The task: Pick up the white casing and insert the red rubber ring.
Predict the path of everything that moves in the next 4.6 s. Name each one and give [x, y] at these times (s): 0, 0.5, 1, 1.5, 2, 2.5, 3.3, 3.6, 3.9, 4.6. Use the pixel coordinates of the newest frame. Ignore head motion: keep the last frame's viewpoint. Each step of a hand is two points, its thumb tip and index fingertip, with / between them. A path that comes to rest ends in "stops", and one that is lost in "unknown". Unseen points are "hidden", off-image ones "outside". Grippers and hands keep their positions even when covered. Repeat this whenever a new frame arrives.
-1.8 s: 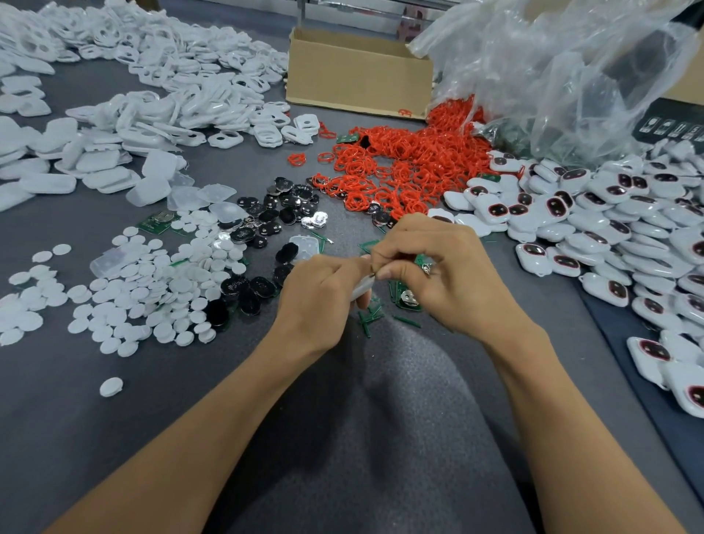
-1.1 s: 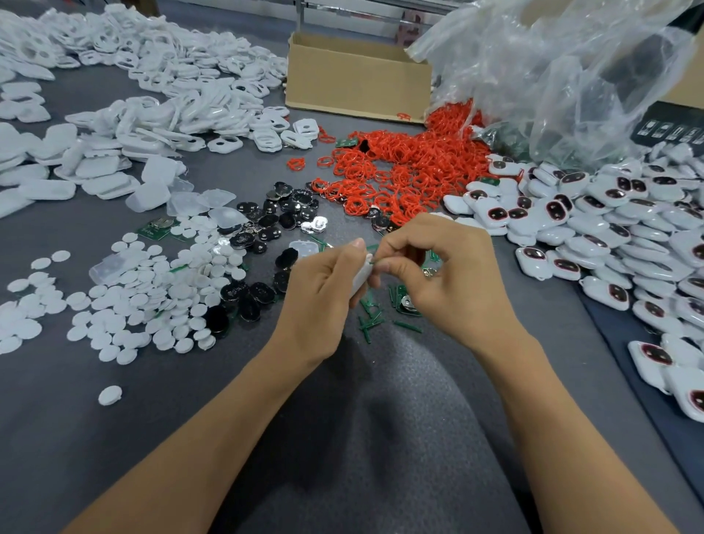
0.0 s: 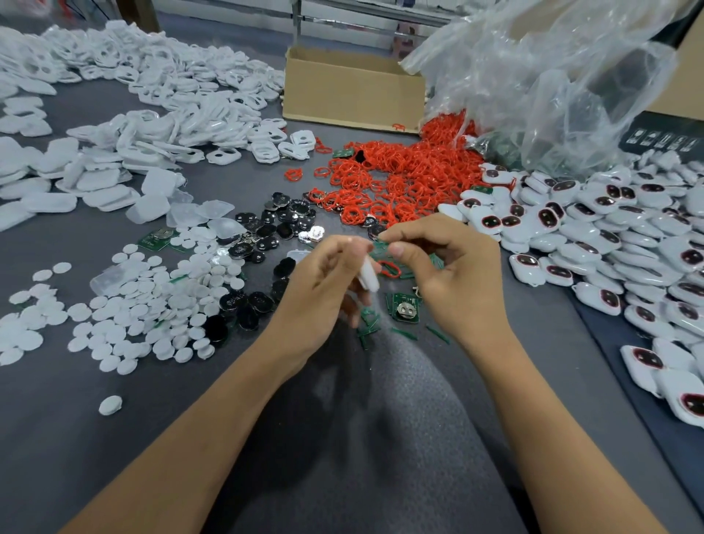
white casing front shell: [368, 274] [351, 269] [342, 276] [340, 287] [337, 275] [348, 247] [362, 268] [362, 268] [364, 269] [359, 264]
white back cover: [370, 276] [351, 273] [343, 280] [341, 290] [338, 278] [347, 246] [365, 268] [365, 268] [367, 269] [362, 264]
left hand: [362, 239]/[379, 255] [394, 281]/[381, 244] [386, 273]/[381, 273] [376, 293]/[367, 289] [355, 279]/[342, 244] [369, 256]/[361, 227] [372, 274]/[375, 247] [373, 274]/[375, 251] [372, 271]/[376, 251] [362, 249]/[377, 257]
right hand: [393, 244]/[381, 234] [376, 255]/[374, 251] [370, 263]/[361, 263] [367, 271]/[359, 276] [382, 273]/[352, 250] [367, 262]/[358, 242] [368, 279]/[361, 231] [364, 281]/[355, 244] [366, 285]/[356, 248] [347, 297]/[357, 243]

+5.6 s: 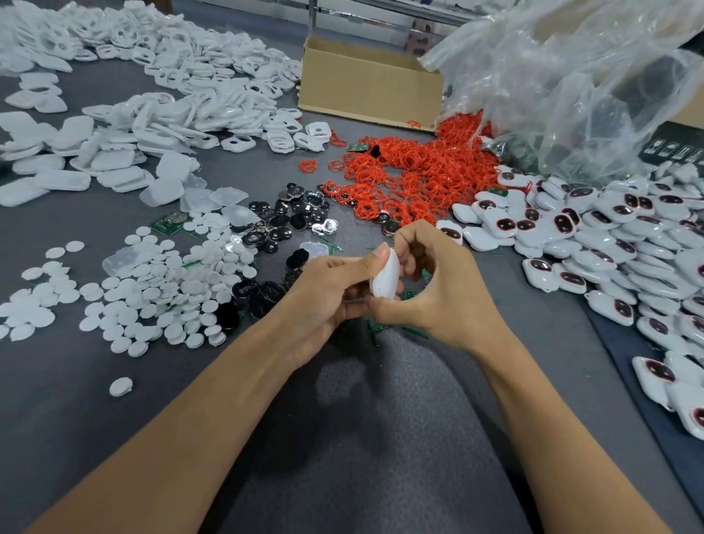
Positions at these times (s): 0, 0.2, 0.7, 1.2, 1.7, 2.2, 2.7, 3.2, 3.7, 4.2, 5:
white casing front shell: [383, 274] [383, 274] [377, 262] [377, 268] [372, 266] [375, 272] [280, 195] [299, 218] [348, 238] [346, 251] [339, 271]
white back cover: [386, 275] [387, 275] [380, 263] [380, 269] [375, 267] [378, 273] [281, 196] [300, 219] [350, 239] [349, 252] [341, 272]
left hand: [393, 249]/[411, 275] [388, 250]/[407, 277] [375, 239]/[401, 257] [389, 243]/[406, 260] [376, 237]/[400, 257] [382, 244]/[402, 266] [258, 172]/[296, 175] [287, 206]/[320, 200] [353, 237]/[373, 219] [354, 252]/[371, 240] [349, 255]/[361, 270]
right hand: [370, 304]/[396, 264] [372, 302]/[397, 266] [370, 281]/[389, 244] [368, 291]/[387, 249] [364, 288]/[384, 250] [363, 297]/[394, 265] [366, 237]/[353, 236] [343, 227]/[345, 229] [379, 231]/[371, 228] [380, 231]/[370, 233] [375, 241]/[369, 248]

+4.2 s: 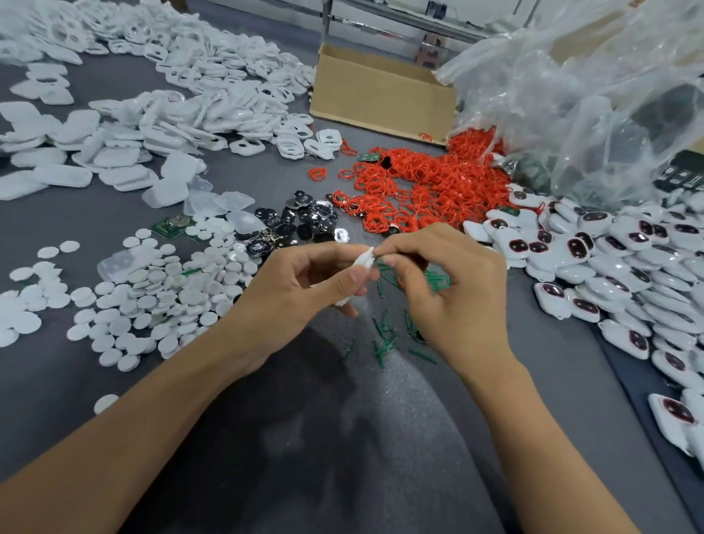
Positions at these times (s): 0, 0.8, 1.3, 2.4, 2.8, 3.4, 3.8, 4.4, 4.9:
white casing front shell: [359, 270] [348, 290] [345, 303] [344, 306] [341, 280] [342, 283] [341, 284] [350, 291] [342, 271]
white back cover: [361, 271] [351, 291] [348, 306] [346, 308] [341, 281] [344, 284] [344, 288] [352, 293] [347, 272]
left hand: [367, 272]/[384, 259] [361, 274]/[371, 289] [372, 284]/[381, 296] [356, 281]/[376, 296] [335, 246]/[377, 272] [349, 265]/[361, 267] [351, 260]/[360, 255] [364, 282]/[370, 264] [347, 245]/[367, 258]
right hand: [393, 249]/[383, 250] [387, 259]/[380, 266] [383, 273]/[378, 279] [385, 269]/[375, 276] [393, 261]/[385, 260] [334, 290]/[338, 237] [357, 275]/[347, 227] [349, 300]/[337, 241] [328, 305]/[340, 237]

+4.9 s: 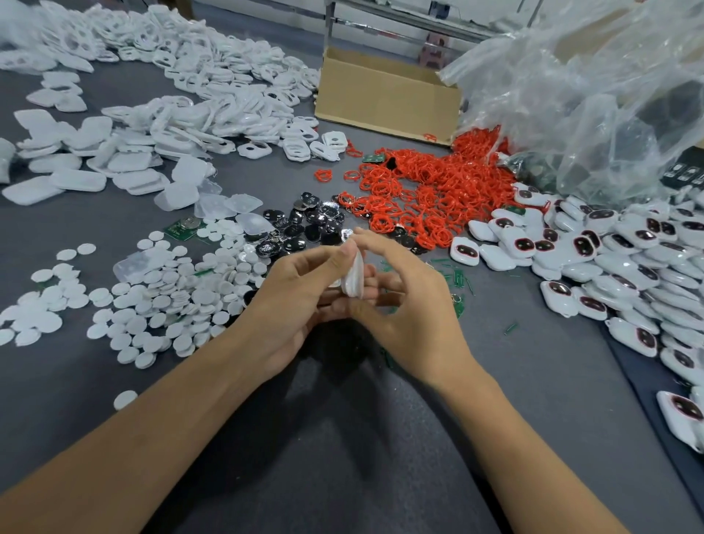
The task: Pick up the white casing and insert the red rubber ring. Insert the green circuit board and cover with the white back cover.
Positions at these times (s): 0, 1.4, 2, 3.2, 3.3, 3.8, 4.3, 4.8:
white casing front shell: [350, 271] [339, 271] [346, 280] [345, 289] [346, 288] [347, 288] [342, 277] [345, 283]
white back cover: [355, 272] [386, 280] [411, 294] stops
green circuit board: hidden [349, 265] [365, 285] [403, 260] [399, 260] [384, 269] [363, 276] [359, 276]
left hand: [355, 245]/[374, 258] [337, 246]/[365, 255] [363, 301]/[384, 278] [367, 321]/[366, 274] [367, 320]/[372, 275] [368, 314]/[362, 270] [365, 300]/[363, 263] [373, 307]/[371, 272]
right hand: [336, 304]/[347, 237] [351, 281]/[360, 279] [361, 284]/[359, 262] [400, 270]/[402, 249] [402, 269]/[395, 247] [381, 276]/[390, 254] [371, 276]/[369, 258] [370, 282]/[364, 268]

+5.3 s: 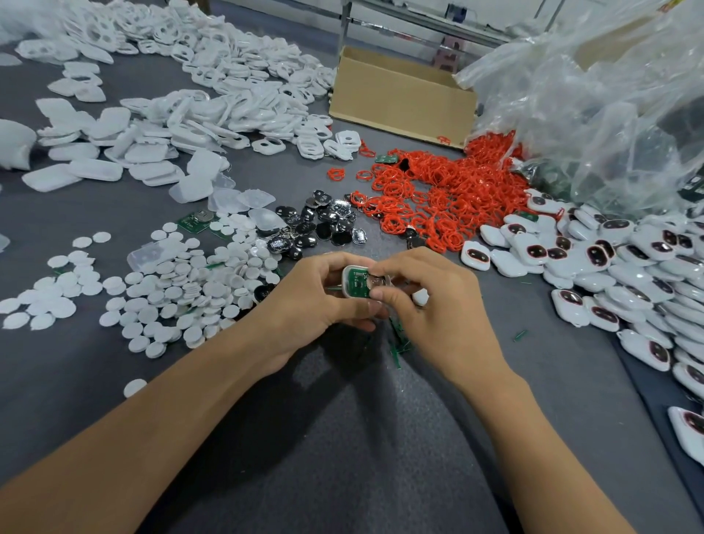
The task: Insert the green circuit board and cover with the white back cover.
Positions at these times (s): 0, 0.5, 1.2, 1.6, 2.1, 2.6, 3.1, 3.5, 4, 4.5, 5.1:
white back cover: [421, 296] [421, 296] [430, 292] [432, 293] [399, 259] [374, 284] [412, 242] [421, 244] [418, 247] [414, 250] [402, 256]
left hand: [383, 311]/[385, 274] [375, 291]/[386, 271] [354, 281]/[373, 263] [355, 280]/[373, 262] [379, 311]/[382, 268] [371, 322]/[392, 280] [380, 297]/[383, 271] [380, 295]/[378, 270] [377, 288]/[377, 269] [379, 290]/[381, 271] [381, 293]/[380, 275]
right hand: [374, 287]/[370, 269] [374, 287]/[367, 266] [417, 306]/[412, 275] [419, 298]/[407, 279] [392, 272]/[391, 235] [369, 295]/[363, 261] [411, 251]/[410, 236] [420, 248]/[422, 233] [417, 250]/[417, 236] [411, 252]/[415, 235] [399, 264]/[397, 240]

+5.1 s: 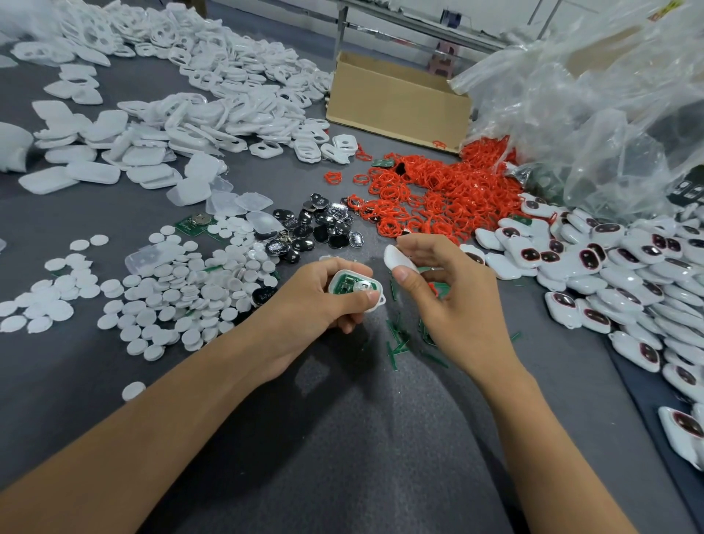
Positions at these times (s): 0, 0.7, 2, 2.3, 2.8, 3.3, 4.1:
white casing front shell: [355, 290] [362, 295] [370, 304] [368, 308] [367, 300] [364, 283] [377, 265]
white back cover: [399, 260] [398, 261] [371, 301] [368, 305] [367, 299] [364, 282] [377, 264]
left hand: [378, 296]/[377, 278] [380, 304]/[380, 283] [363, 281]/[386, 294] [361, 285]/[381, 299] [363, 288]/[380, 284] [360, 275]/[380, 266] [370, 271]/[371, 266]
right hand: [395, 267]/[394, 244] [394, 267]/[394, 243] [363, 316]/[359, 274] [358, 317]/[358, 258] [376, 288]/[371, 290] [365, 288]/[359, 269] [373, 282]/[372, 253]

